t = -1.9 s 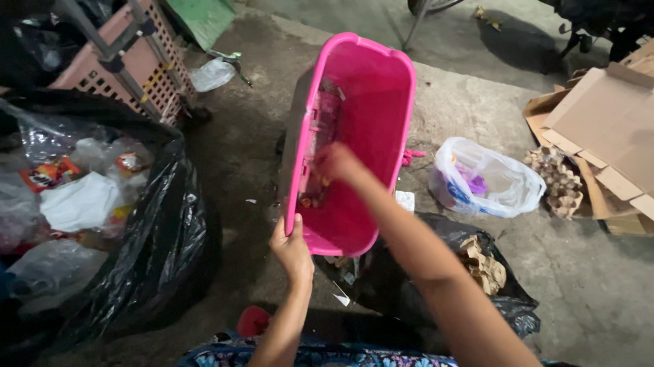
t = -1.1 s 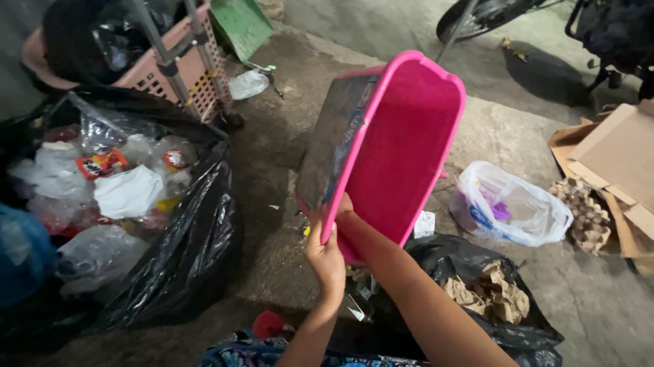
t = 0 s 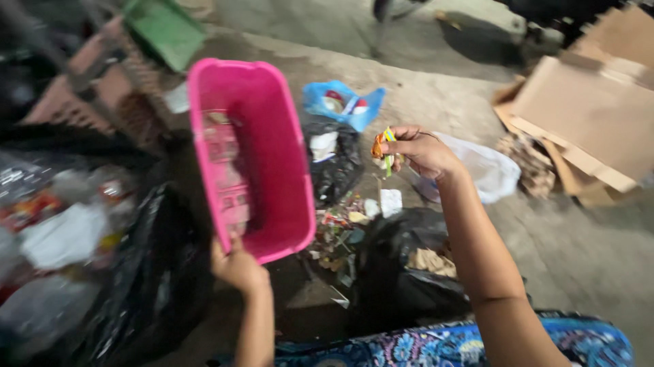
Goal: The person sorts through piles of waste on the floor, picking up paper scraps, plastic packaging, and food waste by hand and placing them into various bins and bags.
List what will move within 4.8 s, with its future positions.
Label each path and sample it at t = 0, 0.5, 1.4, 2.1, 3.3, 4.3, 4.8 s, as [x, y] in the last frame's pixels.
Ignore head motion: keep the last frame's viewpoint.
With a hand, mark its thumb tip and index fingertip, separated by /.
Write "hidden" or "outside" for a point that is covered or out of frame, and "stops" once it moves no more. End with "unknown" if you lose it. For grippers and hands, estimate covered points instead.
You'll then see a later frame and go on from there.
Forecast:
pink plastic bin: [250, 161] [282, 156] [305, 185] [233, 232] stops
bunch of colorful wrapper scraps: [385, 149] [455, 195] [306, 170] [239, 201] [293, 191] hidden hidden
black bag of brown paper scraps: [414, 267] [414, 267] [414, 267] [414, 267] [414, 267] [440, 259] [432, 256]
left hand: [235, 232]/[226, 221] [261, 226]/[252, 214] [280, 229]/[273, 222] [218, 283]/[210, 283] [293, 192]/[286, 183] [378, 245]/[371, 233] [416, 266]/[415, 253]
right hand: [384, 146]/[379, 146] [457, 196]/[452, 194] [302, 166]/[300, 168] [236, 198]/[234, 198] [288, 199]/[287, 198] [368, 199]/[368, 188] [425, 253]/[428, 246]

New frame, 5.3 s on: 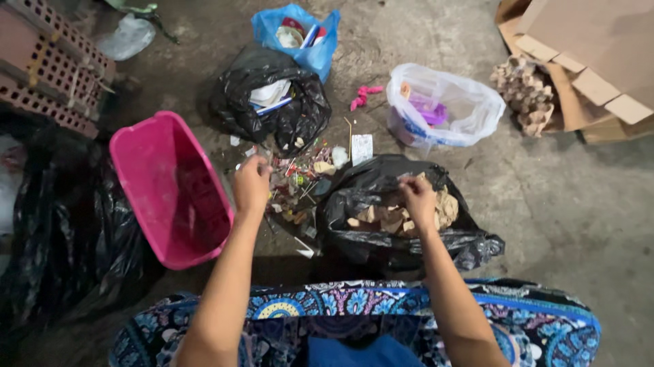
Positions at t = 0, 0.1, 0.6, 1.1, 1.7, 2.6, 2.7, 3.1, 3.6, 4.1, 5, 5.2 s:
black bag of brown paper scraps: [393, 214] [393, 214] [391, 219] [480, 166] [517, 192] [531, 198] stops
small black trash bag: [271, 102] [271, 102] [271, 102] [271, 102] [271, 102] [271, 102] [271, 102] [271, 102] [271, 102] [271, 102] [247, 81] [267, 81]
small red and white packet: hidden hidden hidden hidden [414, 163] [397, 177] [394, 176] [325, 169] [302, 144] hidden hidden hidden
white foam clamshell container: [270, 94] [270, 94] [270, 94] [270, 94] [270, 94] [270, 94] [270, 94] [270, 94] [270, 94] [270, 94] [270, 94] [283, 96]
left hand: [272, 166]/[263, 161] [291, 174]/[279, 164] [350, 208]/[349, 188] [447, 138]/[454, 91] [473, 180]/[476, 145] [308, 208]/[307, 199] [310, 208]/[310, 198] [316, 202]/[313, 190] [306, 148]/[299, 140] [46, 131]/[21, 113] [212, 154]/[198, 125] [219, 124]/[214, 102]
right hand: [399, 186]/[401, 180] [412, 181]/[420, 173] [445, 207]/[441, 221] [621, 141]/[617, 136] [587, 191]/[606, 189] [400, 180]/[407, 166] [401, 180]/[405, 167] [332, 173]/[332, 169] [304, 150]/[307, 144] [277, 172]/[277, 168] [226, 102]/[215, 90] [243, 120]/[232, 114]

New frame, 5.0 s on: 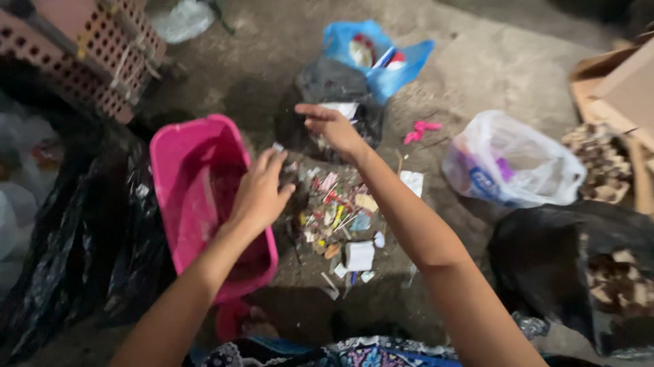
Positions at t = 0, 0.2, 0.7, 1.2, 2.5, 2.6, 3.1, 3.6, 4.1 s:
small black trash bag: [332, 107] [354, 112] [342, 150] [397, 137] [432, 223] [426, 221] [431, 220] [443, 220] [437, 216]
white foam clamshell container: [340, 109] [357, 125] [348, 155] hidden [412, 218] [428, 216] [449, 226] [472, 238] [472, 238]
left hand: [291, 188]/[282, 153] [306, 156]/[306, 133] [344, 163]/[330, 149] [417, 104]/[404, 55] [395, 230]/[419, 204] [396, 228]/[415, 209] [397, 211]/[406, 196] [410, 228]/[430, 203] [429, 248]/[443, 226]
right hand: [308, 127]/[298, 113] [326, 152]/[314, 143] [383, 221]/[370, 209] [488, 165]/[474, 150] [447, 240]/[443, 229] [464, 224]/[464, 226] [461, 235]/[463, 224] [441, 250]/[445, 248] [435, 258]/[450, 229]

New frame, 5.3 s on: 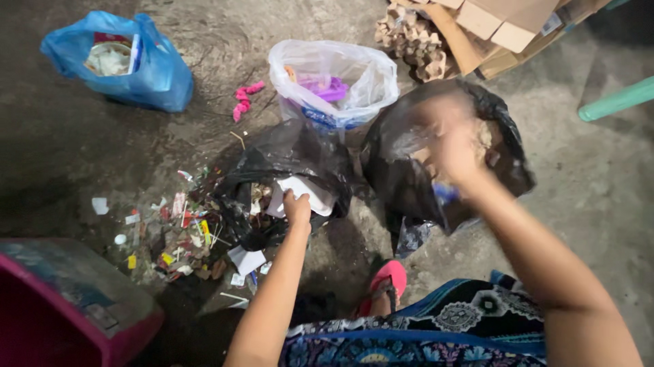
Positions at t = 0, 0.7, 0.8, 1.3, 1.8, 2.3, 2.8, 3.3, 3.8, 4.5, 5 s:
black bag of brown paper scraps: [445, 155] [445, 155] [445, 155] [445, 155] [445, 155] [445, 155] [445, 155] [466, 146] [453, 153] [449, 172] [449, 172]
small black trash bag: [284, 181] [279, 186] [283, 181] [283, 173] [272, 176] [283, 183] [277, 168] [277, 168] [277, 168] [284, 178] [269, 220]
small blue carton piece: [445, 191] [419, 231] [419, 231] [419, 231] [419, 231] [419, 231] [419, 231] hidden hidden hidden hidden
blue cardboard box with orange stripe: hidden [282, 181] [282, 181] [282, 181] [271, 169] [361, 165] [476, 165] [424, 164] [427, 193] stops
white foam clamshell container: [304, 196] [300, 144] [295, 152] [296, 166] [289, 148] [308, 180] [308, 180] [308, 180] [308, 180] [287, 182] [271, 262]
left hand: [308, 195]/[294, 188] [303, 260]/[296, 257] [305, 255]/[297, 254] [265, 216]/[260, 205] [255, 223]/[251, 212] [273, 227]/[267, 214] [395, 217]/[395, 205] [394, 153]/[394, 145] [379, 154]/[379, 138] [239, 133]/[240, 129] [230, 219]/[232, 220]
right hand: [427, 130]/[420, 111] [317, 150]/[317, 136] [314, 158]/[313, 149] [306, 200]/[308, 185] [301, 181]/[303, 171] [400, 143]/[397, 126] [470, 120]/[483, 121] [450, 183]/[446, 171] [450, 141]/[448, 130] [330, 174]/[336, 165] [321, 152]/[324, 154]

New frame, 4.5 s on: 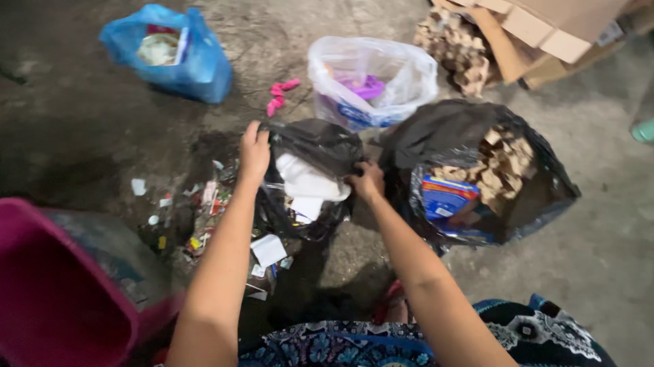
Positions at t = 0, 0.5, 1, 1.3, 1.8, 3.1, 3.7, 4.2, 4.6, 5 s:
small black trash bag: [307, 175] [290, 215] [268, 225] [237, 201] [228, 231] [232, 168] [234, 149] [212, 177] [225, 177] [310, 138]
white foam clamshell container: [310, 180] [291, 255] [279, 277] hidden hidden [204, 263] stops
left hand: [266, 129]/[267, 125] [251, 212]/[253, 214] [216, 224]/[219, 220] [191, 238]/[197, 224] [234, 230]/[230, 222] [199, 244]/[169, 227] [205, 232]/[162, 213] [176, 179]/[159, 159] [170, 190]/[178, 171] [212, 226]/[201, 210]
right hand: [351, 175]/[358, 166] [344, 153]/[347, 155] [316, 157]/[315, 160] [289, 163]/[288, 164] [278, 263]/[278, 259] unknown

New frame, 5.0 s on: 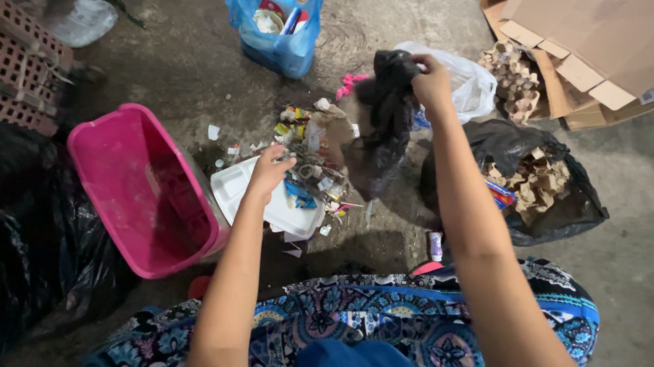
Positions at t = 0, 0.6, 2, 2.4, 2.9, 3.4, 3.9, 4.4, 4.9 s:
small black trash bag: [388, 114] [377, 48] [350, 72] stops
brown paper piece: hidden [335, 143] [527, 126] hidden hidden hidden hidden hidden hidden
bunch of dirty clear plastic wrappers: hidden [309, 139] [333, 138] [331, 142] [298, 120] [295, 143] [255, 160] [245, 158] [244, 159]
left hand: [293, 160]/[283, 148] [280, 185]/[272, 175] [316, 139]/[320, 129] [312, 140]/[323, 137] [294, 137]/[277, 120] [287, 163]/[268, 151] [248, 168]/[246, 160] [222, 167]/[230, 164] [204, 163]/[212, 154]
right hand: [416, 78]/[408, 58] [362, 55]/[359, 23] [561, 120]/[563, 106] [462, 161]/[467, 140] [329, 144]/[331, 134] [318, 141]/[325, 138] [305, 207]/[303, 192] [295, 162]/[292, 132] [298, 149]/[300, 144]

